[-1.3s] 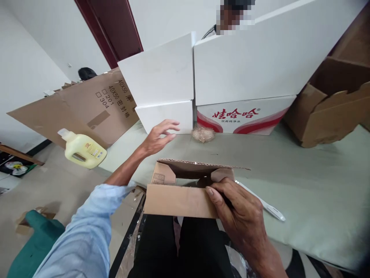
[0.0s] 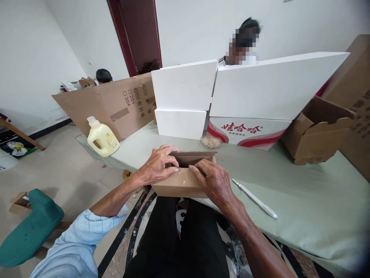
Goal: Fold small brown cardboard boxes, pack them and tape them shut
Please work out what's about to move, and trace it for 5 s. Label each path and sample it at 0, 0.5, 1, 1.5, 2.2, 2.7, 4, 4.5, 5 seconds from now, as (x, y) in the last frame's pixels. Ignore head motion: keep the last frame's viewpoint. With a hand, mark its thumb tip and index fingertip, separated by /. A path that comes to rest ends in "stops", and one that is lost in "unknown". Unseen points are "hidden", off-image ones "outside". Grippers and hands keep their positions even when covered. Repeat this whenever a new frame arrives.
small brown cardboard box: (184, 175) (184, 175) (184, 174) (187, 176) (217, 189) (217, 184) (185, 182) (182, 185) (182, 190)
left hand: (176, 167)/(177, 171) (173, 167)/(174, 172) (174, 167)/(176, 174) (176, 148)/(172, 153) (212, 141)/(210, 142) (210, 145)/(211, 143) (159, 195)/(177, 173) (157, 189)/(159, 164) (159, 201)/(153, 173)
right hand: (192, 164)/(195, 174) (189, 164)/(192, 173) (190, 163)/(194, 173) (200, 169)/(202, 179) (248, 189)/(243, 193) (248, 186)/(243, 189) (196, 173)/(200, 180) (201, 187)/(206, 191) (202, 196)/(206, 199)

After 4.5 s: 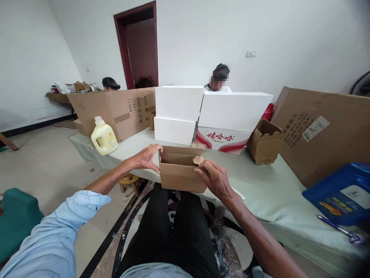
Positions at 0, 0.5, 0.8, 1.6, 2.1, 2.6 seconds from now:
small brown cardboard box: (182, 169) (182, 172) (182, 175) (186, 173) (180, 169) (204, 160)
left hand: (161, 174)/(163, 155) (164, 181)/(159, 161) (162, 183)/(162, 162) (164, 177)/(160, 158) (167, 160)/(153, 149) (170, 162)/(158, 145)
right hand: (196, 168)/(198, 172) (196, 174)/(198, 177) (196, 180)/(199, 184) (212, 174)/(217, 165) (202, 181)/(204, 184) (230, 184)/(240, 197)

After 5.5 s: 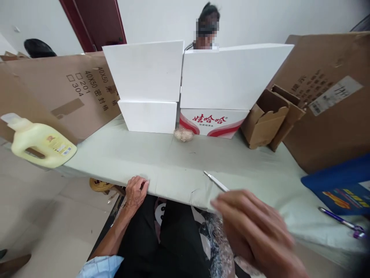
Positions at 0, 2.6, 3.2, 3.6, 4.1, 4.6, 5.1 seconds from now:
small brown cardboard box: hidden (103, 120) (163, 185) (170, 180) (160, 179) (161, 175) (157, 172)
left hand: (148, 180)/(147, 184) (97, 126)/(97, 129) (125, 163)/(122, 170) (142, 201)/(138, 165) (131, 168)/(135, 161) (128, 218)/(132, 164) (135, 189)/(138, 157)
right hand: (221, 215)/(209, 203) (187, 180)/(185, 177) (189, 182)/(188, 164) (195, 168)/(192, 172) (185, 176)/(187, 166) (181, 162)/(180, 163) (175, 165)/(168, 148)

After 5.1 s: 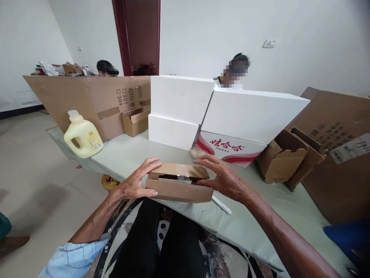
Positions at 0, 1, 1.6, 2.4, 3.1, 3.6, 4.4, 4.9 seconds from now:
small brown cardboard box: (179, 182) (181, 191) (181, 189) (176, 186) (185, 187) (186, 191) (189, 196) (189, 197)
left hand: (158, 193)/(163, 165) (164, 179)/(168, 164) (165, 171)/(168, 158) (162, 185)/(168, 172) (168, 189)/(171, 161) (164, 196)/(173, 170) (167, 199)/(177, 168) (166, 200)/(177, 169)
right hand: (196, 179)/(191, 163) (192, 183)/(188, 181) (191, 174)/(189, 177) (176, 189)/(174, 186) (190, 167)/(191, 170) (203, 160)/(202, 163) (193, 184)/(188, 178) (191, 182)/(190, 187)

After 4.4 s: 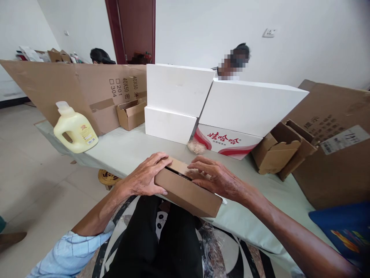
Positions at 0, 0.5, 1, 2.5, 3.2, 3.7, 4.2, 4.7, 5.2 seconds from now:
small brown cardboard box: (188, 189) (187, 190) (189, 191) (194, 198) (205, 208) (211, 209) (204, 223) (197, 214) (193, 212)
strip of clear tape: hidden hidden hidden hidden (209, 165) (230, 160) (248, 169) (233, 163) (221, 152)
left hand: (165, 192)/(175, 161) (165, 193)/(175, 162) (169, 195)/(176, 167) (167, 197)/(180, 173) (170, 203)/(180, 185) (185, 205)/(189, 185) (174, 207)/(175, 199) (166, 210)/(168, 201) (160, 205)/(164, 201)
right hand: (191, 178)/(187, 171) (189, 175)/(188, 180) (190, 169)/(192, 177) (203, 178)/(202, 178) (214, 165)/(213, 170) (241, 160)/(238, 163) (257, 174)/(255, 178) (240, 166)/(238, 167) (228, 152)/(226, 155)

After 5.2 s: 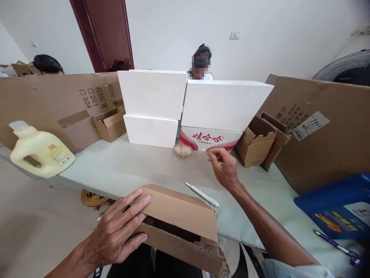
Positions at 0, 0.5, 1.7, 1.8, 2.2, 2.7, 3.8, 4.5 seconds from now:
small brown cardboard box: (179, 228) (175, 212) (173, 219) (173, 219) (169, 216) (172, 214) (174, 226) (163, 216)
left hand: (141, 228)/(146, 221) (140, 216)/(144, 212) (146, 220)/(149, 198) (147, 222)/(149, 196) (144, 219)/(147, 192) (138, 217)/(150, 196) (133, 214)/(128, 204) (134, 185)/(123, 176)
right hand: (208, 153)/(208, 156) (185, 147)/(184, 151) (191, 150)/(190, 147) (197, 156)/(195, 154) (206, 204)/(204, 185) (179, 200)/(193, 173) (223, 215)/(211, 205) (200, 249)/(201, 241)

